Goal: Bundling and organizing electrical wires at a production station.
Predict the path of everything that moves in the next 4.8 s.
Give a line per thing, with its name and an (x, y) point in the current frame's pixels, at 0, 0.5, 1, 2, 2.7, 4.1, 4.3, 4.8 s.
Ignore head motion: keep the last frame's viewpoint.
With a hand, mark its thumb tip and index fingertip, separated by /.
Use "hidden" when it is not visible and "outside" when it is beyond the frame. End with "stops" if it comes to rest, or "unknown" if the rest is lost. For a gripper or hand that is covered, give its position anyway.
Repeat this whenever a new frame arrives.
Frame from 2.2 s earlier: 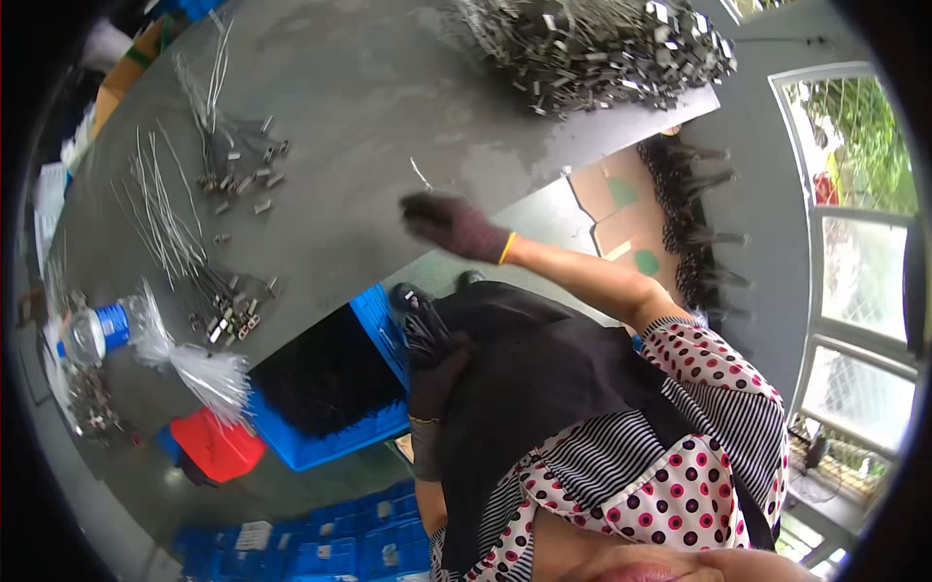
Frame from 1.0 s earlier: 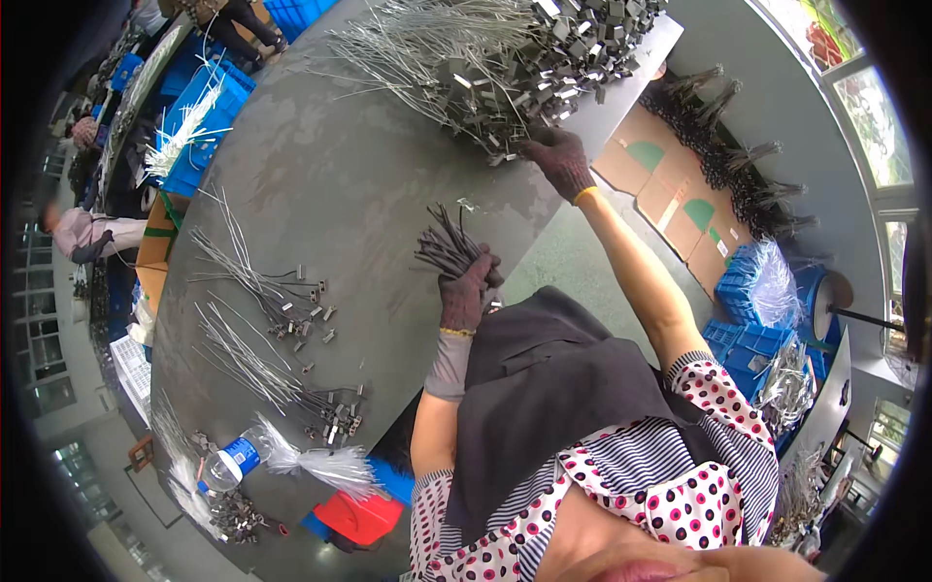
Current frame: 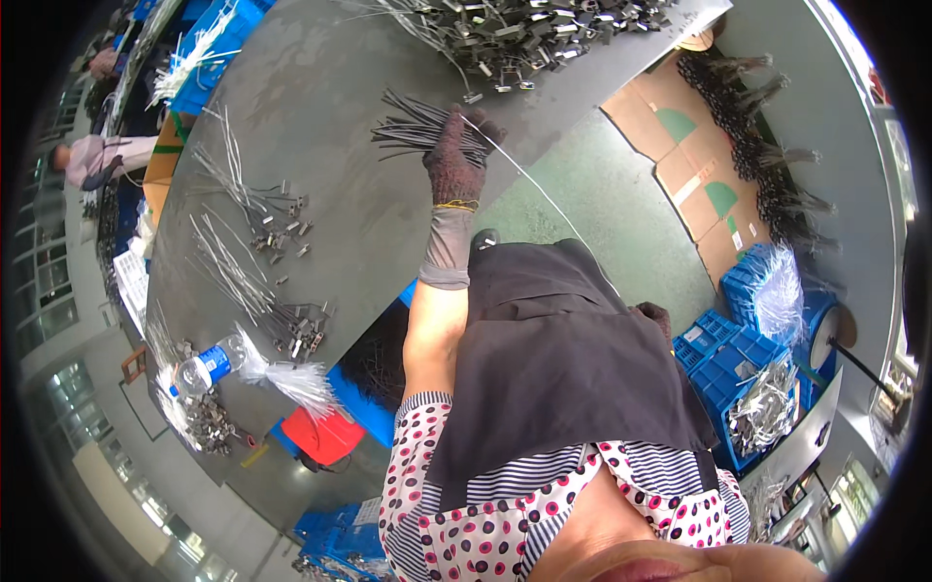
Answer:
bundle of black sleeves: (422, 131) (384, 165) (360, 176) (348, 156) (422, 124) (446, 140) (413, 139) (372, 123)
silver wire with metal end block: (561, 214) (531, 211) (493, 209) (320, 155) (297, 162) stops
silver wire with metal end block: hidden hidden hidden hidden (436, 117) (464, 153) (402, 105) (329, 85)
left hand: (457, 118)/(462, 111) (407, 145)/(415, 142) (394, 165)/(402, 160) (372, 165)/(374, 174) (444, 133)/(454, 130) (477, 154)/(483, 158) (445, 150)/(451, 148) (386, 130)/(387, 134)
right hand: (630, 312)/(631, 316) (629, 289)/(632, 288) (585, 249)/(598, 256) (422, 110)/(447, 98) (513, 203)/(508, 198) (509, 218)/(508, 239) (494, 183)/(492, 208) (493, 42)/(523, 52)

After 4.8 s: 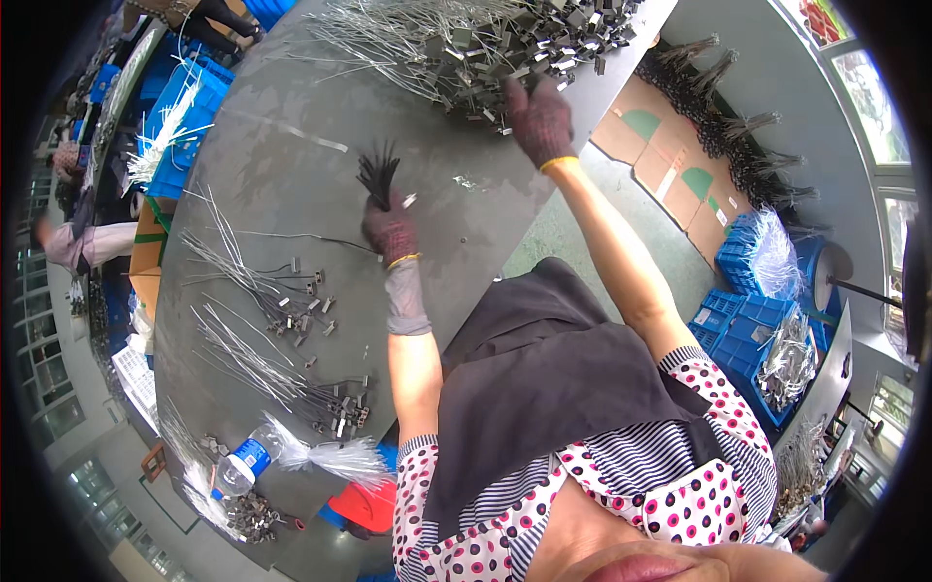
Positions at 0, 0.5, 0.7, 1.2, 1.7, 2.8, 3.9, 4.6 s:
bundle of black sleeves: (380, 180) (416, 184) (462, 181) (529, 150) (457, 172) (455, 179) (363, 190) (500, 158)
silver wire with metal end block: hidden hidden hidden (561, 132) (589, 232) (378, 124) (348, 150) (348, 150)
left hand: (397, 186)/(396, 190) (449, 185)/(451, 186) (488, 194)/(490, 189) (557, 161)/(563, 154) (490, 156)/(493, 155) (488, 181)/(486, 176) (395, 193)/(396, 207) (529, 172)/(534, 173)
right hand: (501, 86)/(525, 91) (519, 63)/(516, 72) (509, 64)/(510, 61) (628, 245)/(619, 237) (660, 310)/(659, 316) (476, 162)/(478, 168) (503, 79)/(506, 90) (597, 209)/(588, 204)

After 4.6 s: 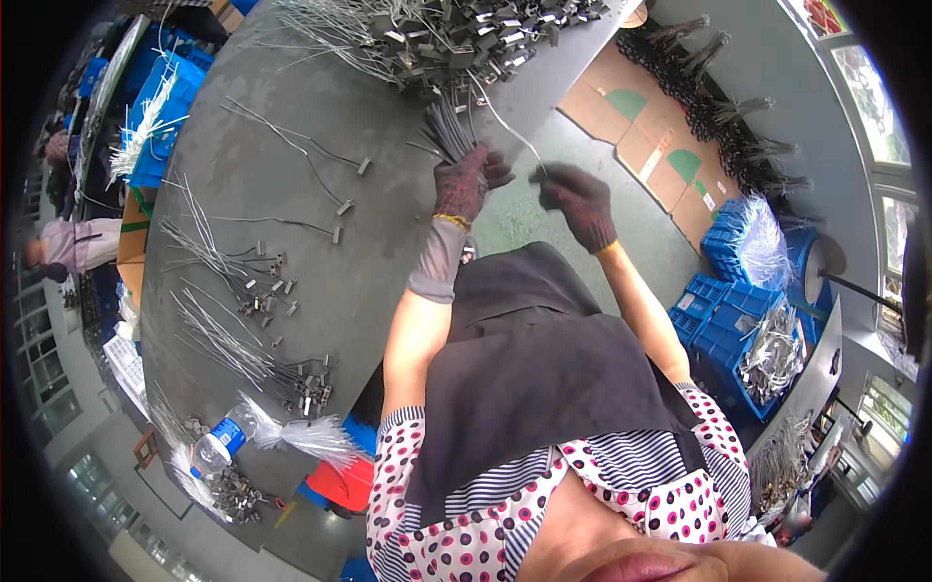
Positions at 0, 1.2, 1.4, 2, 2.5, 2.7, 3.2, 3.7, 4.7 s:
bundle of black sleeves: (451, 137) (455, 194) (429, 195) (389, 183) (358, 196) (336, 211) (305, 353) (316, 415) (358, 183)
silver wire with metal end block: (271, 220) (271, 220) (271, 220) (271, 220) (271, 220) (271, 220) (238, 239) hidden hidden
silver wire with metal end block: (300, 148) (300, 148) (300, 148) (300, 148) (300, 148) (291, 153) (236, 237) hidden hidden
silver wire with metal end block: (301, 135) (301, 135) (301, 135) (301, 135) (301, 135) (287, 150) (233, 235) hidden hidden
silver wire with metal end block: (484, 96) (473, 184) (406, 151) (348, 145) (337, 94) (302, 124) (245, 220) hidden hidden
bunch of black-sleeved wires: (229, 269) (229, 269) (229, 269) (229, 269) (229, 269) (229, 269) (229, 269) (220, 323) (220, 314)
left hand: (480, 150)/(489, 151) (486, 196)/(491, 193) (468, 195)/(473, 194) (414, 183)/(415, 181) (372, 200)/(377, 196) (356, 207)/(363, 208) (311, 332)/(314, 333) (340, 397)/(333, 401) (394, 186)/(391, 175)
right hand: (549, 186)/(541, 181) (591, 262)/(599, 268) (511, 228)/(523, 241) (416, 196)/(413, 188) (367, 133)/(385, 125) (339, 181)/(350, 157) (285, 248)/(277, 229) (261, 323)/(262, 319) (455, 112)/(454, 95)

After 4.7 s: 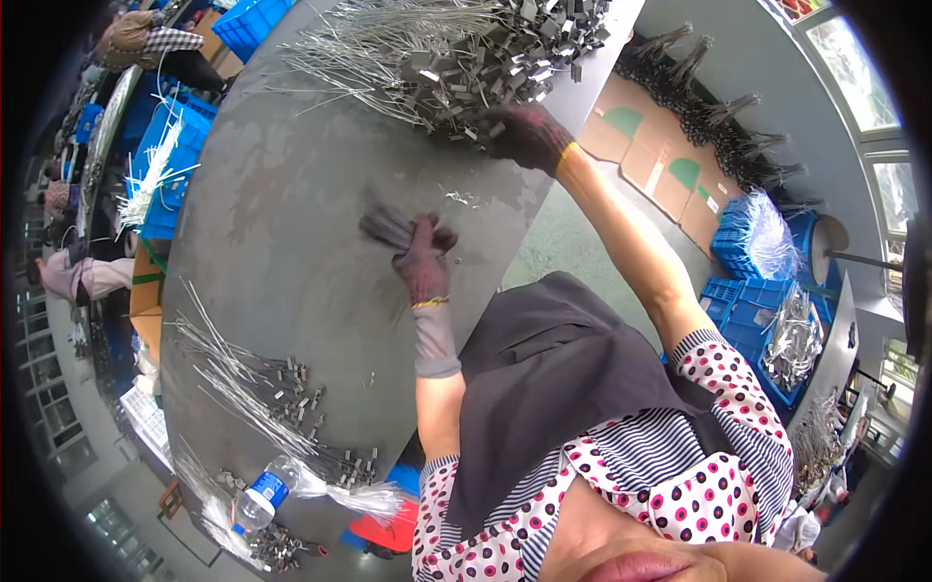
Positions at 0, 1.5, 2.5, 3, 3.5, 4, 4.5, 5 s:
bundle of black sleeves: (393, 228) (446, 237) (416, 203) (393, 185) (406, 184) (399, 213) (437, 192) (457, 176)
silver wire with metal end block: hidden (512, 250) (389, 202) (366, 186) (372, 169) (368, 160) stops
silver wire with metal end block: hidden hidden hidden hidden hidden hidden (472, 99) (542, 223)
left hand: (431, 229)/(425, 219) (484, 230)/(489, 223) (454, 203)/(458, 204) (432, 194)/(439, 195) (454, 197)/(453, 194) (417, 217)/(410, 227) (471, 196)/(475, 195) (493, 176)/(500, 173)
right hand: (487, 152)/(484, 135) (593, 277)/(598, 291) (488, 186)/(486, 212) (463, 170)/(450, 204) (447, 191)/(451, 181) (451, 98)/(442, 100) (544, 176)/(537, 168) (623, 325)/(625, 327)

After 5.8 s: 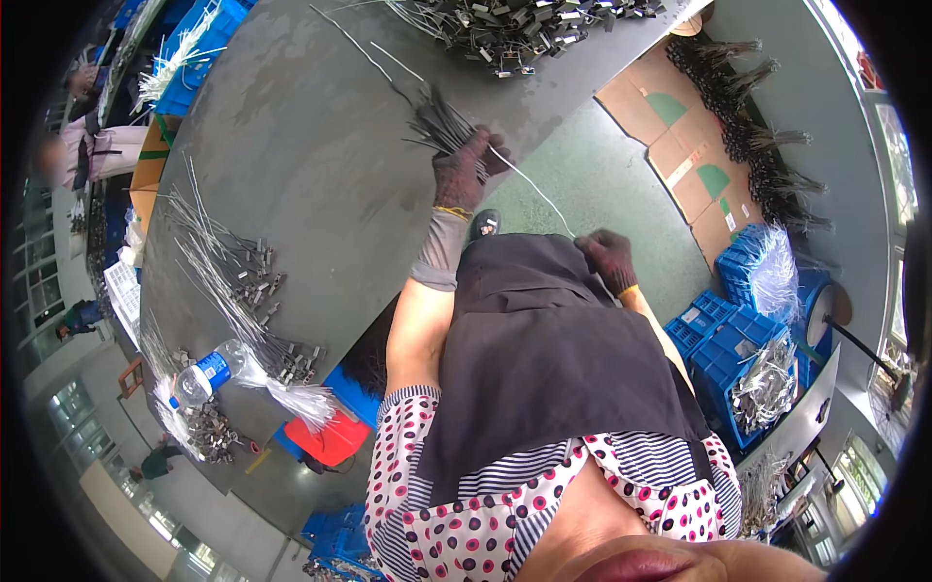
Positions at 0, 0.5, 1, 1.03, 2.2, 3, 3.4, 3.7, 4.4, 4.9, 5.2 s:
bundle of black sleeves: (444, 131) (439, 115) (396, 103) (387, 110) (474, 63) (418, 89) (395, 118) (335, 111) (424, 84) (391, 97) (380, 101)
silver wire with metal end block: (488, 147) (401, 68) (376, 51) stops
silver wire with metal end block: hidden hidden hidden hidden (546, 146) (540, 186) (496, 200) (466, 185) (398, 87) (339, 73) (339, 73)
left hand: (483, 133)/(487, 132) (476, 110)/(481, 124) (403, 111)/(393, 118) (397, 116)/(387, 124) (509, 69)/(522, 72) (446, 88)/(458, 87) (430, 116)/(437, 116) (366, 102)/(372, 108) (455, 113)/(459, 103) (397, 118)/(392, 126) (408, 111)/(407, 115)
right hand: (582, 240)/(586, 250) (492, 101)/(483, 119) (470, 12)/(461, 12) (457, 20)/(451, 19) (616, 252)/(610, 253) (636, 272)/(630, 273) (580, 251)/(571, 242) (563, 263)/(553, 251) (473, 94)/(473, 107) outside outside

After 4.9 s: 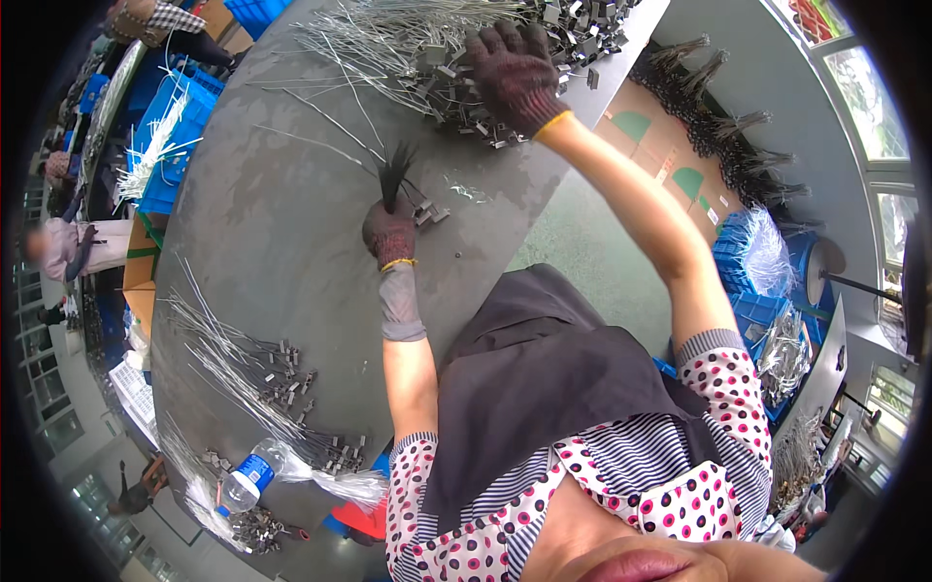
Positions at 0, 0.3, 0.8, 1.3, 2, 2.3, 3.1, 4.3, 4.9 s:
bundle of black sleeves: (392, 179) (387, 187) (496, 150) (428, 168) (372, 215) (335, 245) (328, 243) (404, 193) (365, 203)
silver wire with metal end block: hidden hidden (532, 158) (560, 236) (541, 236) (501, 247) (476, 247) (352, 198) (336, 218)
left hand: (402, 200)/(398, 208) (417, 195)/(414, 197) (528, 162)/(533, 156) (463, 153)/(471, 149) (402, 200)/(412, 198) (357, 223)/(365, 216) (351, 225)/(353, 218) (457, 203)/(444, 191) (390, 215)/(392, 221)
right hand: (478, 60)/(480, 41) (498, 67)/(494, 51) (613, 282)/(607, 283) (641, 328)/(638, 338) (632, 302)/(637, 313) (614, 297)/(619, 304) (601, 300)/(606, 308) (461, 161)/(463, 180) (469, 115)/(468, 103)

